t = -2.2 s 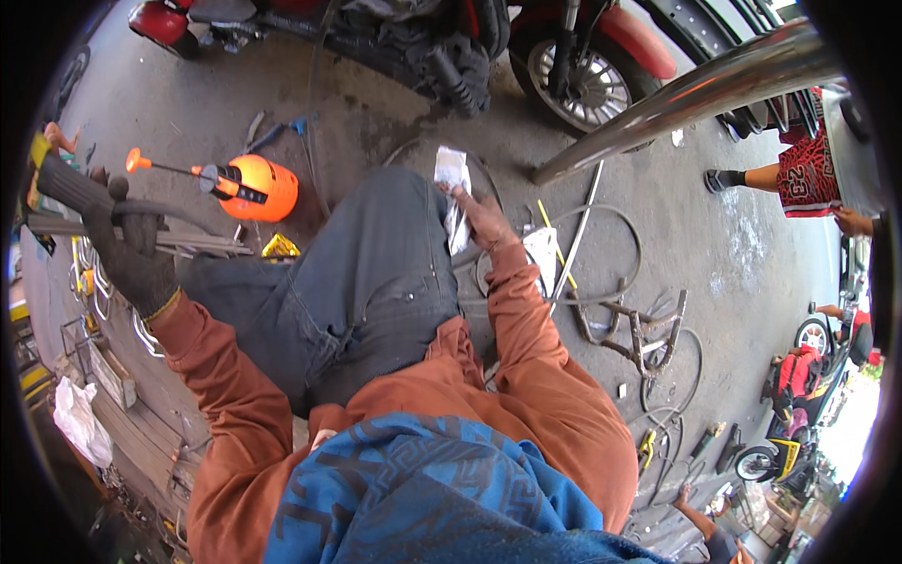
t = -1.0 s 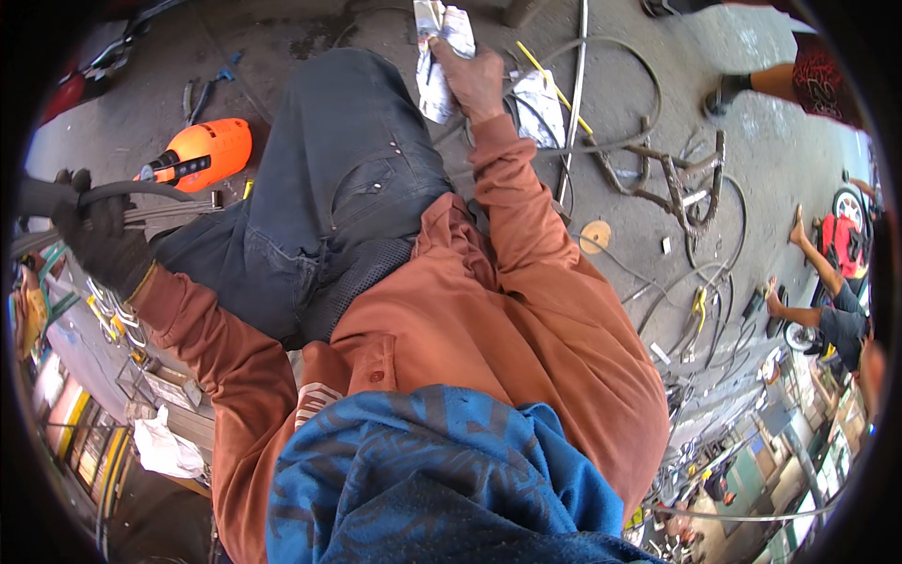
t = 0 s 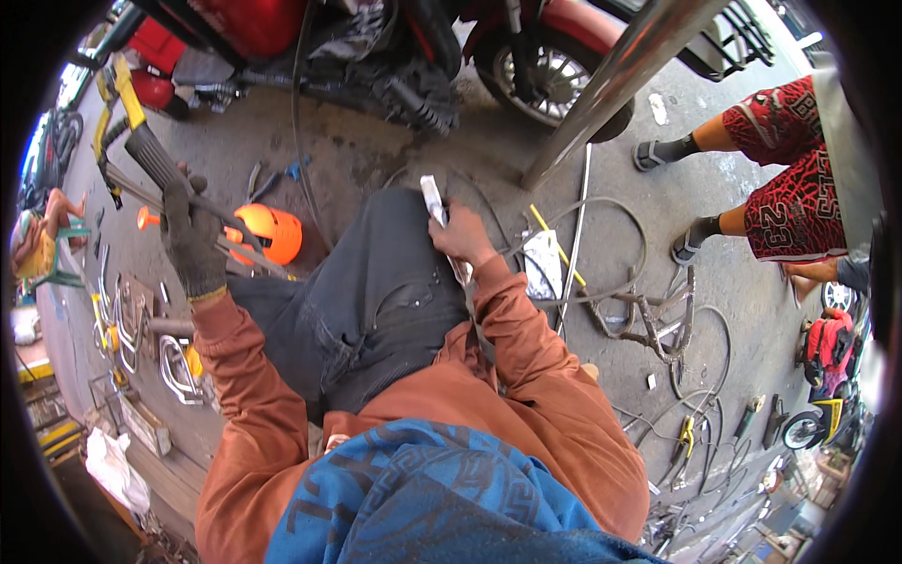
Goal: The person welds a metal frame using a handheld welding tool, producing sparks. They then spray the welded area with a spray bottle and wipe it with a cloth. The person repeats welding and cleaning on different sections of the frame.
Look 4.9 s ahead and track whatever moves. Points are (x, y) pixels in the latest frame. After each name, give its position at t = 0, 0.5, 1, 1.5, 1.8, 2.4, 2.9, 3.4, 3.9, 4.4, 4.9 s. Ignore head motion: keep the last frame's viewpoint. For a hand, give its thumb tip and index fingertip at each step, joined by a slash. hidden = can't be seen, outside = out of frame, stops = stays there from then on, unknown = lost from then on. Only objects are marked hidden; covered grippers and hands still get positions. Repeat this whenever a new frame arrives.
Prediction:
white paper packet: (437, 211) (470, 34) outside (464, 3) outside outside (473, 140) (464, 233) (486, 206) (489, 227) (437, 56)
yellow and black welding electrode holder: (141, 141) (136, 152) (143, 156) (147, 158) (141, 157) (150, 141) (164, 147) (289, 179) (303, 183) (298, 174) (286, 180)
bunch of welding rods: (218, 243) (216, 241) (218, 246) (224, 250) (213, 250) (220, 239) (250, 267) (338, 248) (339, 222) (342, 177) (354, 89)
left hand: (175, 184)/(185, 168) (172, 191)/(182, 172) (199, 205)/(183, 176) (197, 204)/(183, 182) (172, 199)/(179, 179) (184, 186)/(192, 169) (218, 210)/(211, 179) (311, 177)/(318, 185) (357, 174)/(354, 175) (331, 141)/(328, 152) (408, 91)/(398, 66)
right hand: (428, 218)/(442, 208) (483, 52)/(508, 51) outside outside outside outside (497, 118)/(493, 97) (462, 241)/(475, 237) (477, 216)/(491, 215) (491, 234)/(499, 233) (470, 98)/(480, 48)

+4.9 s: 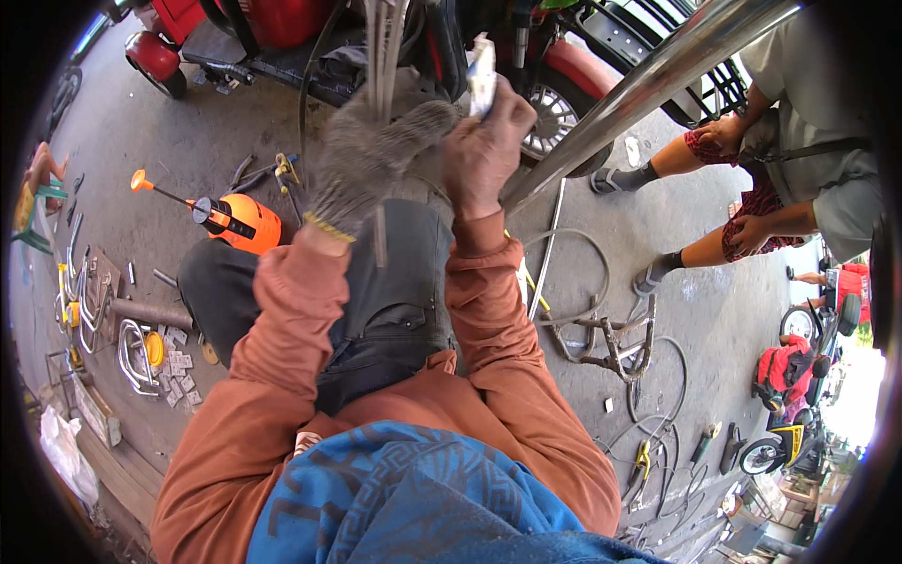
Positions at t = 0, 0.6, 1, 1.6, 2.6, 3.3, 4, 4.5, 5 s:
white paper packet: (482, 78) (468, 30) (440, 28) (490, 185) (451, 267) stops
bunch of welding rods: (381, 92) (378, 60) (298, 110) (274, 192) (338, 120) (442, 91) (445, 84) (442, 82) (440, 92)
black cloth: hidden hidden hidden hidden (449, 69) (453, 27) (458, 22) (453, 22) (453, 28)
left hand: (431, 103)/(423, 79) (413, 52)/(418, 55) (331, 103)/(336, 102) (286, 112)/(293, 99) (353, 84)/(364, 75) (453, 58)/(459, 61) (462, 70)/(453, 46) (462, 71)/(450, 50) (453, 63)/(443, 49)
right hand: (475, 119)/(494, 77) (465, 53)/(478, 25) (445, 51)/(454, 30) (508, 149)/(518, 137) (514, 47)/(520, 47) outside outside outside outside

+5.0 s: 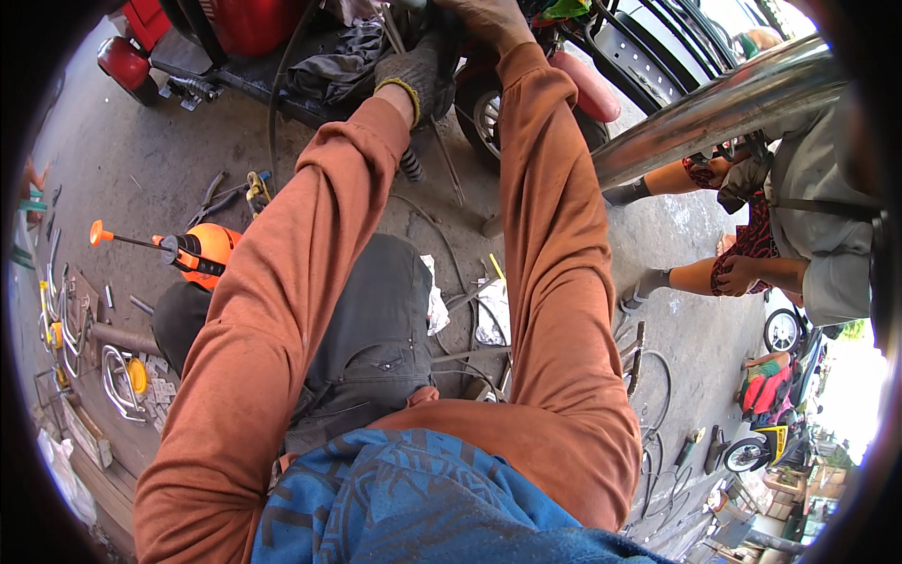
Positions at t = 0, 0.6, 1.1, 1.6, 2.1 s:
bunch of welding rods: (424, 107) (413, 100) (420, 99) (411, 100) (404, 104)
left hand: (440, 75)/(428, 58) (429, 72)/(423, 35) (446, 77)/(428, 47) (418, 82)/(414, 63) (419, 83)/(415, 66)
right hand: outside (441, 3)/outside outside outside outside

